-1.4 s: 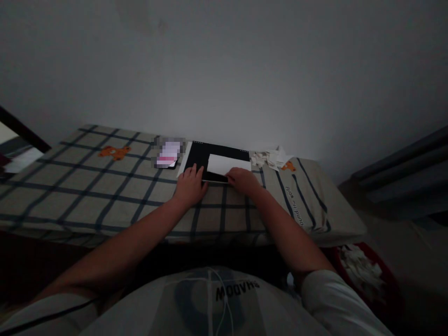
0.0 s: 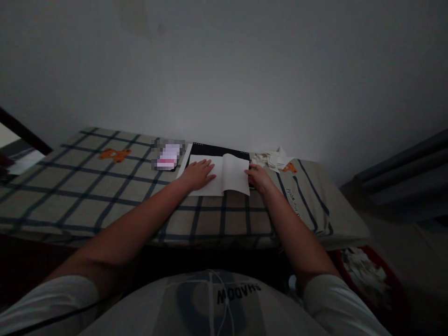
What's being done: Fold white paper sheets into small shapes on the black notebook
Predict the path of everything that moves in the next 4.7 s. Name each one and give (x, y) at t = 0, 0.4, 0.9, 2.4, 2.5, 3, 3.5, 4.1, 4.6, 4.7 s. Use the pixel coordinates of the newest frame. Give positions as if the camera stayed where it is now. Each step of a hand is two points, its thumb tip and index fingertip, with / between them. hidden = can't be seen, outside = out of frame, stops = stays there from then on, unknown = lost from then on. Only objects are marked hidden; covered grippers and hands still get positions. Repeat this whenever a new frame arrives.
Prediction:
white paper sheet: (225, 175) (226, 177) (227, 182) (226, 182) (226, 182) (226, 181) (225, 182) (223, 186) stops
left hand: (215, 176)/(214, 165) (223, 170)/(225, 161) (222, 170)/(224, 163) (220, 167)/(222, 159) (220, 167)/(222, 159) (222, 164)/(221, 158) (221, 154)/(223, 154) (220, 157)/(221, 159) stops
right hand: (245, 171)/(246, 164) (244, 175)/(244, 167) (229, 170)/(226, 162) (224, 171)/(225, 161) (225, 171)/(225, 161) (224, 160)/(225, 156) (226, 154)/(223, 151) (225, 156)/(223, 157) stops

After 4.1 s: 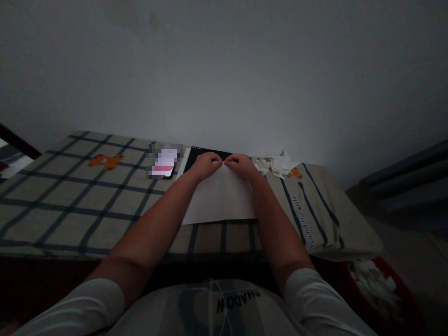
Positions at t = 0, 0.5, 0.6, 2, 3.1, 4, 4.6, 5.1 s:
white paper sheet: (224, 194) (224, 195) (224, 195) (225, 192) (226, 186) stops
right hand: (226, 162)/(224, 163) (226, 164)/(224, 165) (226, 164)/(223, 165) (228, 159)/(227, 165) (228, 173)/(227, 163) (227, 173)/(227, 164) (228, 178)/(228, 168) (228, 177)/(229, 167)

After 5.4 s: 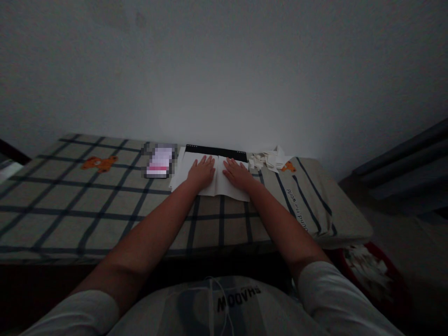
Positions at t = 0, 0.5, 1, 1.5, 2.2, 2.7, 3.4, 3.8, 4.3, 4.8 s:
white paper sheet: (223, 180) (223, 179) (223, 179) (224, 177) (224, 173) (228, 169) (228, 169) (229, 167) stops

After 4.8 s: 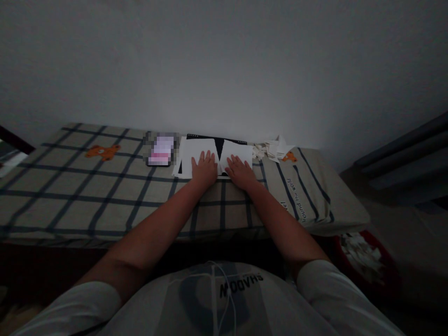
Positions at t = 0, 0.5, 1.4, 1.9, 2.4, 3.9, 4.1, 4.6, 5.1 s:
white paper sheet: (233, 156) (235, 156) (238, 157) (237, 156) (236, 158) (214, 145) (216, 145) (217, 145) (216, 141)
right hand: (227, 169)/(228, 159) (227, 168)/(228, 158) (230, 169)/(231, 159) (230, 171)/(229, 159) (230, 176)/(227, 175) (224, 153)/(225, 155) (225, 152)/(225, 154) (227, 153)/(225, 159) (223, 151)/(222, 156)

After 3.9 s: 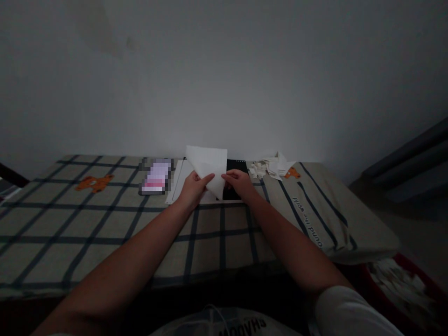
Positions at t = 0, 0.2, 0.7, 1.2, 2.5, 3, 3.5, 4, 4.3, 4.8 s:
white paper sheet: (212, 168) (214, 168) (215, 168) (214, 164) (213, 163) (215, 164) (220, 160) (223, 158) (224, 158) (228, 158)
left hand: (214, 175)/(210, 170) (216, 177)/(214, 170) (217, 180)/(213, 172) (213, 174)/(211, 171) (215, 173)/(213, 169) (215, 174)/(213, 170) (219, 175)/(219, 173) (221, 179)/(222, 178) (221, 180)/(222, 179) (222, 183)/(223, 181)
right hand: (223, 176)/(224, 177) (224, 174)/(225, 176) (226, 176)/(225, 182) (222, 173)/(222, 179) (224, 170)/(224, 174) (228, 168)/(227, 170) (232, 164)/(232, 165) (235, 162)/(234, 164) (236, 162)/(235, 165) (240, 160)/(239, 164)

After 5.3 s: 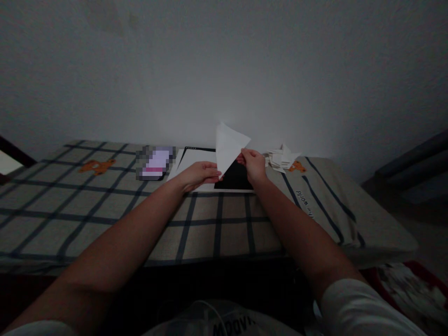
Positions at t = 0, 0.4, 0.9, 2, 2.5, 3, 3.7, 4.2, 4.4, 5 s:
white paper sheet: (230, 146) (230, 144) (232, 142) (227, 144) (224, 146) (222, 146) (220, 155) (218, 154) (218, 156) (216, 159)
left hand: (221, 174)/(223, 172) (221, 175)/(222, 172) (222, 177)/(221, 171) (219, 171)/(214, 171) (217, 168)/(213, 168) (213, 163)/(211, 164) (210, 158)/(212, 159) (207, 155)/(209, 156) (207, 155)/(209, 156) (200, 151)/(201, 152)
right hand: (242, 149)/(240, 153) (243, 148)/(241, 152) (245, 147)/(244, 150) (239, 149)/(239, 153) (237, 150)/(237, 154) (236, 151)/(235, 154) (232, 153)/(233, 158) (231, 155)/(232, 159) stops

